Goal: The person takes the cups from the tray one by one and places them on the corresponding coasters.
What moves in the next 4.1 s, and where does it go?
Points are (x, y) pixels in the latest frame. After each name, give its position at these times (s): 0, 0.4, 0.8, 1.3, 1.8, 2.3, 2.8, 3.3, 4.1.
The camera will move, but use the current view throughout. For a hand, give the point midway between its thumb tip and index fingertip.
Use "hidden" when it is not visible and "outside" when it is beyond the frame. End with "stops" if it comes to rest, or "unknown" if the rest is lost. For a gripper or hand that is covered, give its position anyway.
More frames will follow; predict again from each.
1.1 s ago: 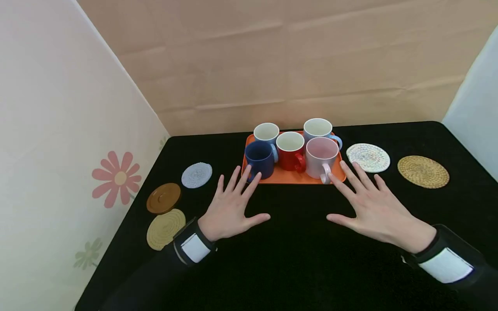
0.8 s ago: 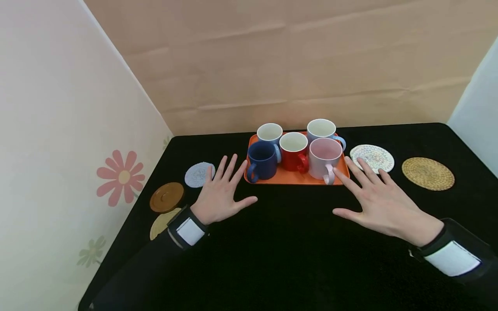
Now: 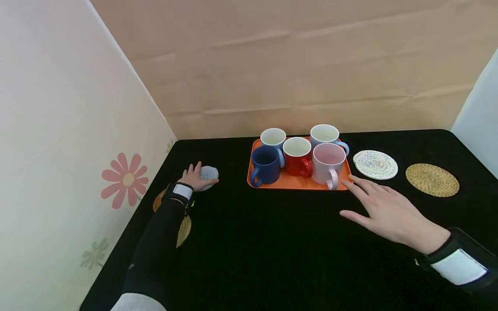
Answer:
light blue woven coaster: (204, 178) (204, 177) (205, 177) (205, 179) (211, 185) (224, 197) (234, 207) (248, 213) (270, 222)
left hand: (210, 171) (210, 172) (212, 172) (212, 174) (218, 181) (231, 194) (242, 205) (257, 215) (279, 225)
right hand: (348, 198) (350, 199) (349, 202) (345, 204) (347, 205) (350, 206) (351, 207) (349, 208) (326, 216)

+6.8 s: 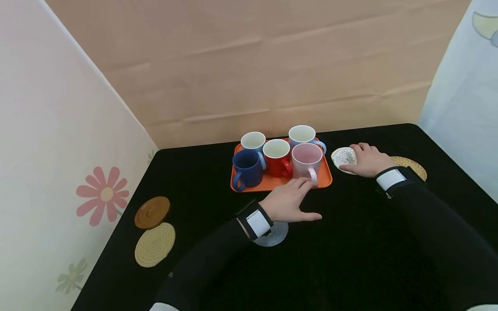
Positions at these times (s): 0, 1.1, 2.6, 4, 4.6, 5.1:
white speckled coaster: (351, 161) (350, 162) (353, 188) (334, 208) (324, 216) (321, 220)
left hand: (325, 201) (324, 199) (304, 216) (313, 219) unknown
right hand: (353, 156) (352, 160) (354, 191) (335, 215) (326, 223) (323, 229)

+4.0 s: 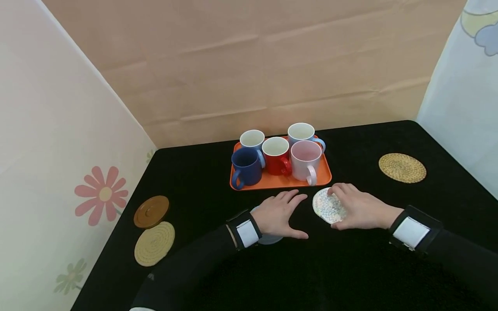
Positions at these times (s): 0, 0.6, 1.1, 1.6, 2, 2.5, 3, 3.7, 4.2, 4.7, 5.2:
white speckled coaster: (333, 206) (323, 213) (320, 218) (318, 221) (322, 222) stops
golden wicker coaster: (402, 168) (402, 168) (402, 168) (402, 168) (402, 168) (402, 168) (402, 168) (399, 166) (393, 168) (388, 173) (382, 181)
right hand: (334, 213) (326, 221) (323, 226) (320, 230) (327, 219) (367, 197) (394, 166) (403, 162) (397, 165) (389, 172) (383, 181)

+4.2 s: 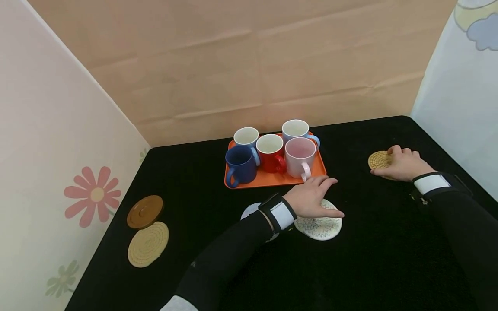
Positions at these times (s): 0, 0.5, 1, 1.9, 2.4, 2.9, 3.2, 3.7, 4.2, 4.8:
golden wicker coaster: (387, 164) (382, 170) (377, 177) (372, 193) (371, 204) (372, 210) (372, 214) (373, 215) stops
left hand: (346, 198) (363, 194) (365, 196) (364, 206) unknown
right hand: (391, 161) (384, 169) (377, 178) (372, 197) (371, 208) (371, 215) (371, 218) (371, 218) (338, 208) (291, 217)

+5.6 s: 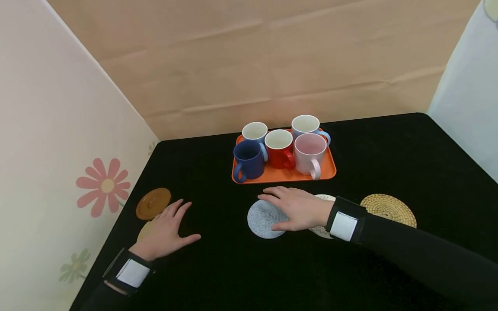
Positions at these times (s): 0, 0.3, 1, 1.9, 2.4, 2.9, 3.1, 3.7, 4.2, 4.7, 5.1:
beige woven coaster: (156, 236) (156, 236) (157, 234) (160, 235) (176, 234) (186, 229) (191, 227) (205, 222) (212, 222) stops
left hand: (196, 221) (163, 229) (162, 231) (167, 236) (183, 237) (193, 231) (198, 229) (213, 224) (220, 224) stops

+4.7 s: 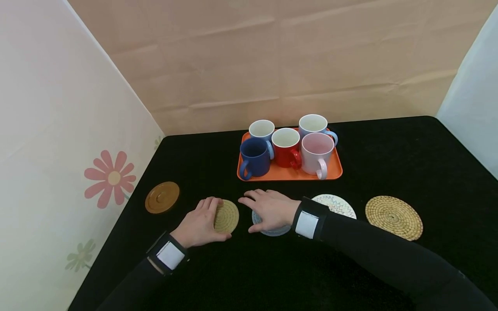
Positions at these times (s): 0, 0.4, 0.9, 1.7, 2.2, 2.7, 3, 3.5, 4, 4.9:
brown wooden coaster: (163, 197) (163, 197) (163, 197) (165, 194) (166, 199) (171, 209) (174, 213) (175, 215) (173, 215) (170, 218)
left hand: (229, 220) (226, 218) (183, 190) (172, 192) (173, 197) (178, 209) (182, 214) (182, 216) (181, 217) (197, 204)
right hand: (246, 217) (243, 215) (217, 201) (221, 206) (229, 205) (249, 207) (260, 206) (265, 211) unknown

